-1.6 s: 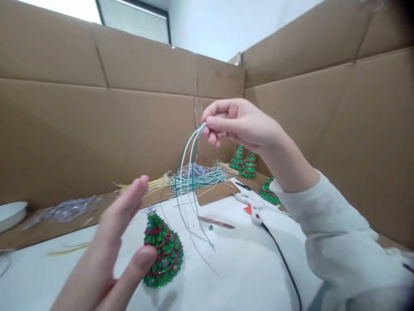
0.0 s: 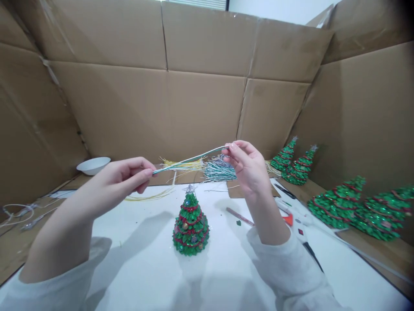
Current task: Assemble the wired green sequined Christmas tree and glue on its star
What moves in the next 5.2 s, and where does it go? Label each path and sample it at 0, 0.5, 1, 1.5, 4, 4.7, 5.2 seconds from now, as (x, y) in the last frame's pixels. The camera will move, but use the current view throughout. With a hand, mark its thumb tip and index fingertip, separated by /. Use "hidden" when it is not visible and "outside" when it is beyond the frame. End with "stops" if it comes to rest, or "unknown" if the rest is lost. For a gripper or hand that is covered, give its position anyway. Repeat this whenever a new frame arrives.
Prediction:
white hot glue gun: (289, 214) (289, 214) (289, 214) (289, 214) (289, 214) (299, 217) (297, 214)
green and white wire pair: (191, 159) (226, 138) (244, 160) (220, 185) (185, 203) (254, 282) (252, 279)
green and white wire pair: (175, 164) (156, 168) (128, 194) (136, 220) stops
left hand: (154, 172)/(154, 179) (129, 168)/(125, 172) (149, 173)/(144, 174) (217, 219)/(224, 215) unknown
right hand: (230, 145)/(234, 145) (271, 130)/(273, 134) (294, 125)/(297, 130) (273, 131)/(269, 138) (192, 213)/(195, 218) (301, 241)/(299, 229) (301, 243)/(297, 231)

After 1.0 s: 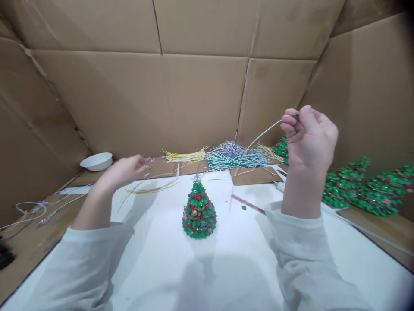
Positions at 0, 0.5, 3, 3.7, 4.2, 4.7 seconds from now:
green and white wire pair: (249, 147) (228, 172) (195, 192) (262, 259) (260, 257) (257, 254)
green and white wire pair: (135, 187) (145, 210) stops
left hand: (154, 165)/(149, 167) (227, 204)/(233, 201) unknown
right hand: (303, 106)/(306, 112) (282, 113)/(278, 121) (202, 201)/(205, 205) (304, 221)/(301, 211) (303, 223)/(299, 212) (305, 218)/(306, 213)

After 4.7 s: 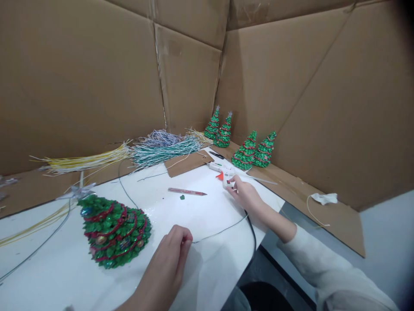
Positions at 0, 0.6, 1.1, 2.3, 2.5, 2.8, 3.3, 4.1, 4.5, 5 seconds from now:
green sequined Christmas tree: (116, 231) (116, 231) (107, 235) (114, 230) (116, 230) (115, 230) (114, 226) (113, 236) (122, 230) (125, 227)
white hot glue gun: (225, 172) (214, 173) stops
clear star topper: (78, 193) (78, 193) (80, 194) (88, 191) (91, 192) (91, 190) (92, 182) (124, 177) hidden hidden
green and white wire pair: (193, 242) (153, 227) (154, 188) (150, 155) (149, 153) (158, 153) (153, 146) (146, 176) (151, 181) (159, 185)
left hand: (187, 239)/(189, 247) (134, 241)/(133, 239) (104, 239)/(77, 233) (124, 237)/(84, 220) (124, 237)/(85, 219) (125, 237)/(85, 219) (136, 242)/(92, 210) (112, 229)/(122, 205) (126, 213)/(131, 211) (136, 208)/(137, 214)
right hand: (229, 187)/(229, 182) (143, 245)/(150, 236) (139, 196)/(141, 202) (110, 197)/(117, 199) (105, 201)/(119, 199) (124, 199)/(120, 204) (121, 186)/(122, 189) (143, 182)/(141, 184) (154, 180)/(153, 182) (160, 184)/(157, 186)

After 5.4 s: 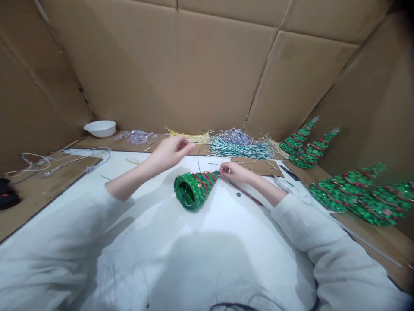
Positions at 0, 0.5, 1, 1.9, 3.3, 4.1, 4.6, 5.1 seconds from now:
green and white wire pair: (221, 173) (217, 171) (189, 210) (176, 185) (180, 215) (178, 212) stops
left hand: (195, 151)/(189, 156) (191, 208)/(194, 209) (181, 216)/(182, 220) (163, 199)/(173, 198) (193, 187)/(190, 182) (188, 187)/(183, 191) (185, 181)/(184, 188) (183, 178)/(184, 187)
right hand: (223, 175)/(221, 176) (220, 175)/(212, 172) (220, 175)/(212, 172) (222, 179)/(217, 174) (225, 178)/(220, 179) stops

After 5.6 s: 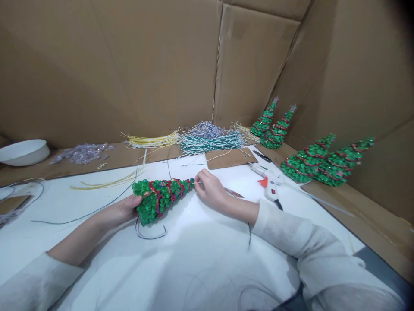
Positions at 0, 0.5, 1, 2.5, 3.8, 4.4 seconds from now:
green and white wire pair: (148, 238) (148, 238) (148, 239) (145, 243) stops
left hand: (145, 194)/(155, 205) (141, 201)/(162, 204) (140, 199)/(163, 204) (139, 202)/(164, 205) (138, 202)/(161, 208) (140, 196)/(163, 199)

